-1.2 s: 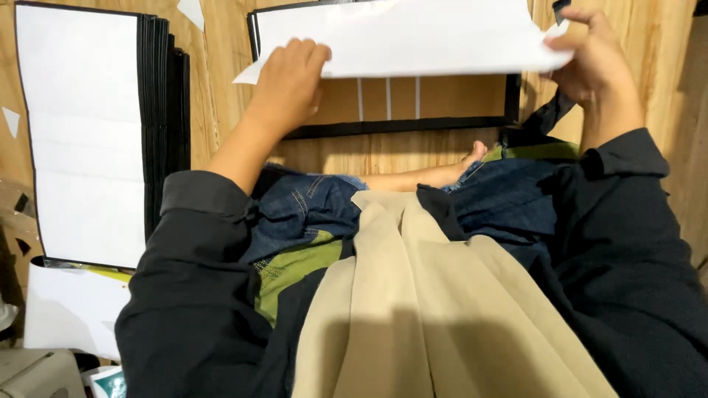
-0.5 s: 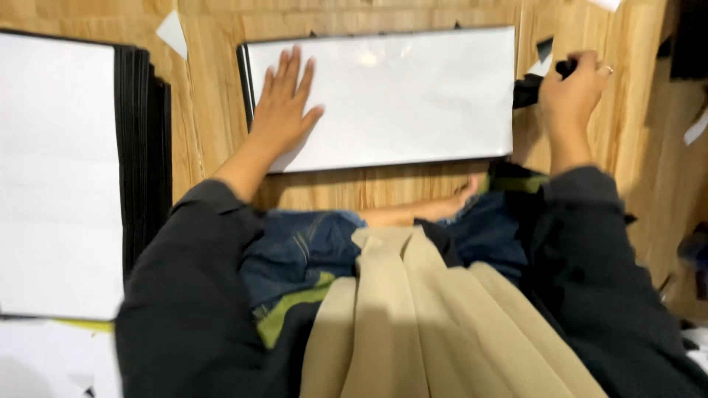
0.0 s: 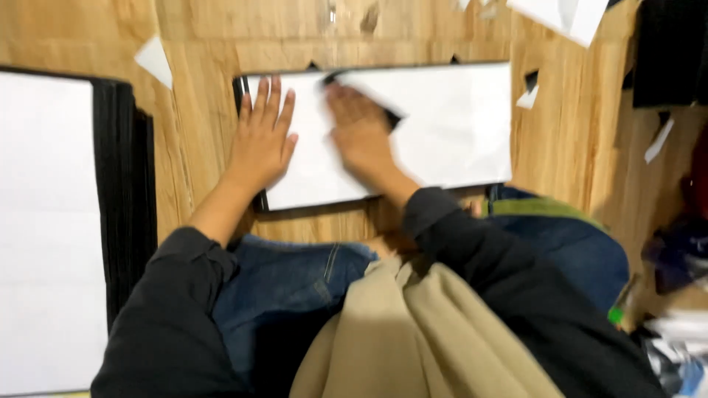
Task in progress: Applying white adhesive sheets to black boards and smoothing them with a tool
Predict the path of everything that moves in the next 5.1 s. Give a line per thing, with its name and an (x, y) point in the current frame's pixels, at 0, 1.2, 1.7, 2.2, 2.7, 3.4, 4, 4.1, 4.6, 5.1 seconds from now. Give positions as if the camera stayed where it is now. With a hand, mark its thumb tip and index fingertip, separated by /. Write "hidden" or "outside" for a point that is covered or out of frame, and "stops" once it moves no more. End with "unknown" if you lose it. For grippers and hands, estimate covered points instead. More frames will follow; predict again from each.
black smoothing cloth: (365, 99) (513, 125) (404, 101) (388, 187) (366, 115) (420, 105) (408, 185) (394, 138) (375, 154) (558, 136)
left hand: (298, 136)/(294, 94) (293, 132)/(289, 90) (291, 131)/(287, 90) (293, 130)/(288, 88) (293, 132)/(289, 91) (293, 132)/(289, 90) (288, 185)/(262, 120) (287, 206)/(261, 132) (267, 176)/(260, 136) (258, 174)/(263, 130)
right hand: (334, 132)/(331, 96) (486, 130)/(517, 113) (394, 110)/(385, 91) (393, 194)/(375, 187) (371, 130)/(352, 120) (424, 74)/(414, 72) (411, 172)/(402, 159) (391, 140)/(392, 108) (377, 175)/(370, 136) (604, 150)/(619, 141)

